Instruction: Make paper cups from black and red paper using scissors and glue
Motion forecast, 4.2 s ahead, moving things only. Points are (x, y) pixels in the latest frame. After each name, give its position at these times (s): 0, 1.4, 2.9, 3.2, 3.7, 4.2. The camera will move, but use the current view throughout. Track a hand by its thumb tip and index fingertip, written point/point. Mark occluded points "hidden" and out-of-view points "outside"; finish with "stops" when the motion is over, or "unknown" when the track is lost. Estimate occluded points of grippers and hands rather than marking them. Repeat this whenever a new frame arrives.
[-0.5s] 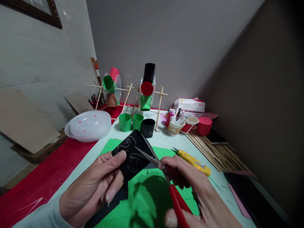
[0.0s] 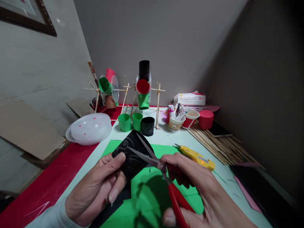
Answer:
black paper tube with swirl pattern: (133, 155) (150, 182) (114, 177) stops
red-handled scissors: (169, 182) (191, 165) (160, 190) stops
left hand: (126, 155)/(117, 175) (124, 196)/(122, 185) (130, 154)/(119, 158) (132, 155)/(118, 157) (132, 157)/(118, 156) (134, 162)/(120, 155)
right hand: (155, 201)/(157, 167) (166, 170)/(176, 150) (154, 198)/(151, 187) (155, 192)/(150, 181) (161, 191)/(153, 177) (163, 192)/(156, 193)

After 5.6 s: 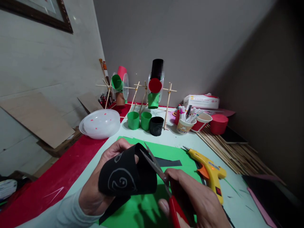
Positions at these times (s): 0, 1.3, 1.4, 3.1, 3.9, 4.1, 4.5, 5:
red-handled scissors: (170, 192) (171, 190) (171, 190) (170, 192) (170, 192) (170, 192) (170, 192) (169, 175)
right hand: (163, 199)/(163, 183) (167, 191)/(164, 179) (166, 190)/(164, 180) (165, 193)/(165, 175) (176, 196)/(166, 179) (174, 195)/(165, 183) (171, 192)/(165, 190) (166, 175)/(166, 173)

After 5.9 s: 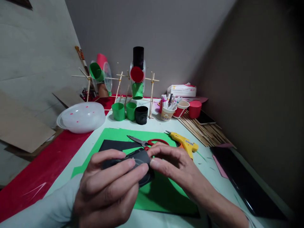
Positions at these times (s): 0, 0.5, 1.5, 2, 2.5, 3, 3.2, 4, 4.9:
black paper tube with swirl pattern: (139, 166) (145, 139) (140, 148) (141, 145) (143, 142) (146, 145) (142, 151) (136, 161) (140, 154)
left hand: (133, 179)/(138, 193) (130, 139)/(129, 140) (138, 142)/(119, 159) (137, 143)/(127, 156) (134, 139)/(130, 152) (124, 131)/(128, 136) (127, 133)/(127, 133) (130, 181)/(136, 138) (130, 162)/(130, 135)
right hand: (145, 161)/(145, 163) (155, 144)/(155, 146) (147, 152)/(150, 141) (150, 146)/(155, 137) (153, 142)/(157, 133) (159, 138)/(159, 131) (155, 148)/(151, 145) (149, 160)/(142, 138) (155, 150)/(150, 144)

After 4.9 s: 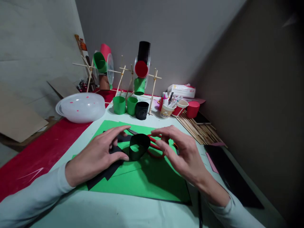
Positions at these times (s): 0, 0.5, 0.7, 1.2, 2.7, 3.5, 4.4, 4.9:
black paper tube with swirl pattern: (139, 146) (151, 128) (155, 116) (155, 117) (155, 117) (155, 117) (157, 112) (161, 98)
left hand: (130, 153)/(131, 127) (126, 142)/(131, 145) (126, 148)/(133, 154) (122, 155)/(129, 163) (94, 169)/(98, 154) (110, 146)/(120, 144) (117, 144)/(120, 141) (163, 99)/(160, 105)
right hand: (156, 141)/(151, 136) (154, 133)/(153, 136) (155, 118)/(156, 116) (158, 131)/(153, 129) (151, 160)/(163, 176) (140, 171)/(151, 179) (161, 109)/(161, 110) (187, 83)/(177, 97)

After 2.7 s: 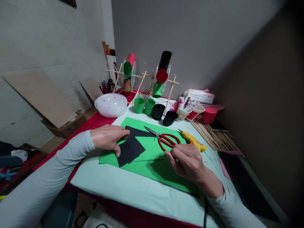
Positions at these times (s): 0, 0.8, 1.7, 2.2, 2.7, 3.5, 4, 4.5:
black paper tube with swirl pattern: (170, 118) (170, 118) (172, 114) (179, 103) (175, 98) (174, 94) (162, 88) (165, 81)
left hand: (120, 153)/(123, 143) (132, 138)/(139, 138) (139, 136)/(141, 134) (182, 104)/(179, 108) (182, 93)/(184, 95) (181, 90)/(183, 89) (166, 84)/(165, 88) (170, 78)/(171, 77)
right hand: (166, 152)/(176, 166) (157, 159)/(165, 168) (177, 111)/(177, 112) (204, 93)/(194, 103) (205, 93)/(198, 97) (196, 105)/(193, 97) (214, 119)/(209, 121) (192, 150)/(196, 144)

